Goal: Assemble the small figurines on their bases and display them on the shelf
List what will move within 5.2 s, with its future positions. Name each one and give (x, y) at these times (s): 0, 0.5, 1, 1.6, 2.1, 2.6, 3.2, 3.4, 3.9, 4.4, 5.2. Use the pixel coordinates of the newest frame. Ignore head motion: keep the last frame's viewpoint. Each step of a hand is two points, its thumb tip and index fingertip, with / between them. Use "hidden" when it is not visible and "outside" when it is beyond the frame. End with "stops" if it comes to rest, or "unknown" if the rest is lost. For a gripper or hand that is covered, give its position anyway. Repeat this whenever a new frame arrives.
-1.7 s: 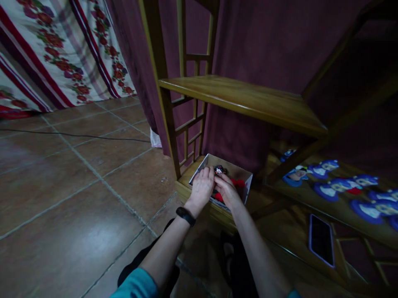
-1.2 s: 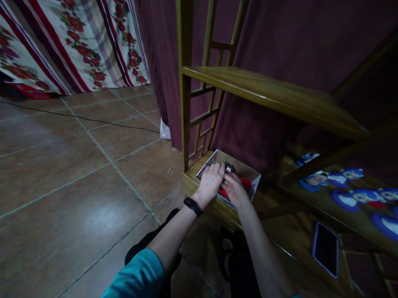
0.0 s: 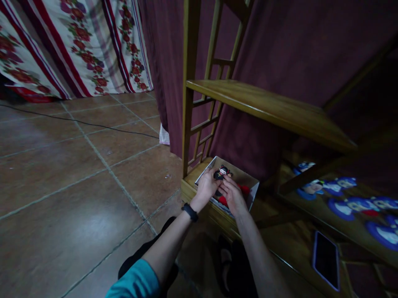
black-haired figurine on dark round base: (223, 172) (221, 174) (222, 171) (217, 173) (230, 170) (360, 62) (353, 96) (356, 97) (356, 97) (354, 99) (333, 93)
left hand: (221, 181)/(220, 170) (228, 183)/(225, 176) (228, 180)/(224, 173) (222, 183)/(216, 173) (240, 184)/(229, 168) outside/(356, 85) (388, 126)/(349, 112) (392, 126)/(351, 114) (392, 125)/(350, 114) (375, 123)/(350, 113) (353, 123)/(339, 112)
right hand: (225, 182)/(225, 176) (229, 180)/(228, 174) (231, 179)/(229, 174) (228, 180)/(225, 178) (227, 181)/(224, 179) (231, 183)/(230, 181) (242, 183)/(238, 181) (242, 183)/(238, 181) (238, 180)/(236, 180) (244, 183)/(239, 180) (239, 182)/(235, 180)

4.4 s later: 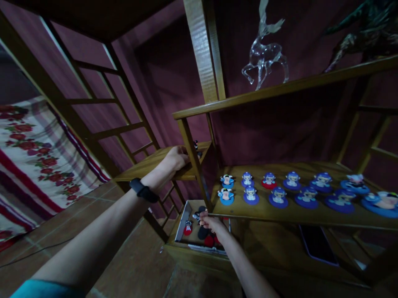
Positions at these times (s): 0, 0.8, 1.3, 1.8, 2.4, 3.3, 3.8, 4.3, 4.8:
left hand: (203, 159)/(198, 156) (201, 161)/(196, 157) (202, 161)/(197, 158) (199, 159)/(195, 157) (167, 211)/(164, 202) (176, 222)/(176, 221) (179, 221)/(180, 220) (189, 225)/(191, 221) (190, 223)/(188, 222)
right hand: (201, 218)/(200, 216) (199, 219)/(198, 218) (198, 220)/(198, 219) (197, 221)/(196, 219) (204, 215)/(202, 214) (213, 223)/(211, 221) (218, 236)/(217, 230) (197, 219)/(199, 219) (194, 217)/(191, 227)

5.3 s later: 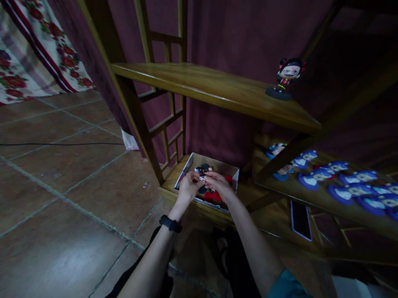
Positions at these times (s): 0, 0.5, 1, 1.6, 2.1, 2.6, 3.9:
small black-haired figurine with red buns: (202, 178) (220, 168) (221, 168) (220, 169) (215, 169) (207, 172) (206, 174)
dark round base: (202, 190) (202, 190) (208, 187) (207, 180) (204, 173) (200, 177) (197, 178)
left hand: (206, 182)/(201, 178) (196, 181)/(196, 178) (205, 188)/(209, 183) (209, 185)/(209, 176) (202, 176)/(203, 174) (197, 178)/(197, 178) (196, 177)/(196, 178)
right hand: (204, 177)/(203, 175) (223, 167)/(224, 166) (224, 167)/(226, 165) (224, 167)/(225, 165) (217, 169)/(218, 164) (206, 176)/(208, 168) (205, 178)/(205, 171)

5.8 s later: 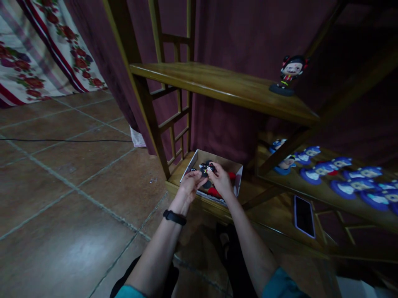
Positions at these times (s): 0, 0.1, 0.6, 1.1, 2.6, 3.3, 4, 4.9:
small black-haired figurine with red buns: (210, 168) (211, 167) (211, 167) (208, 167) (203, 166) (204, 163) (210, 165) (207, 164)

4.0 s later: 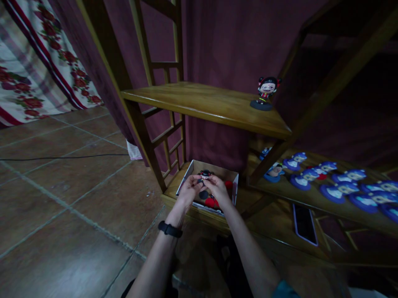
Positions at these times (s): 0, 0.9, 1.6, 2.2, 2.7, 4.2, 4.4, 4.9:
small black-haired figurine with red buns: (205, 176) (202, 175) (199, 173) (197, 172) (198, 172) (206, 176) (206, 176) (202, 174)

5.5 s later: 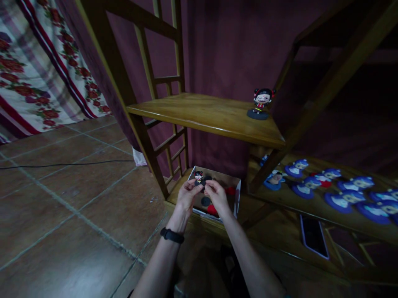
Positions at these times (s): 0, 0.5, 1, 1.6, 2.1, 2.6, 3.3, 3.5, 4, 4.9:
small black-haired figurine with red buns: (198, 178) (198, 180) (202, 188) (206, 199) (210, 189) (207, 188) (202, 189) (202, 187) (202, 185) (190, 187)
dark round base: (201, 185) (201, 188) (203, 196) (206, 208) (208, 198) (206, 196) (207, 195) (206, 194) (203, 193) (195, 194)
right hand: (206, 186)/(205, 183) (205, 190)/(204, 186) (204, 204)/(203, 201) (216, 210)/(213, 204) (215, 198)/(215, 193) (215, 198)/(214, 193) (213, 199)/(212, 192) (213, 199)/(212, 192) (216, 197)/(212, 190) (216, 201)/(210, 197)

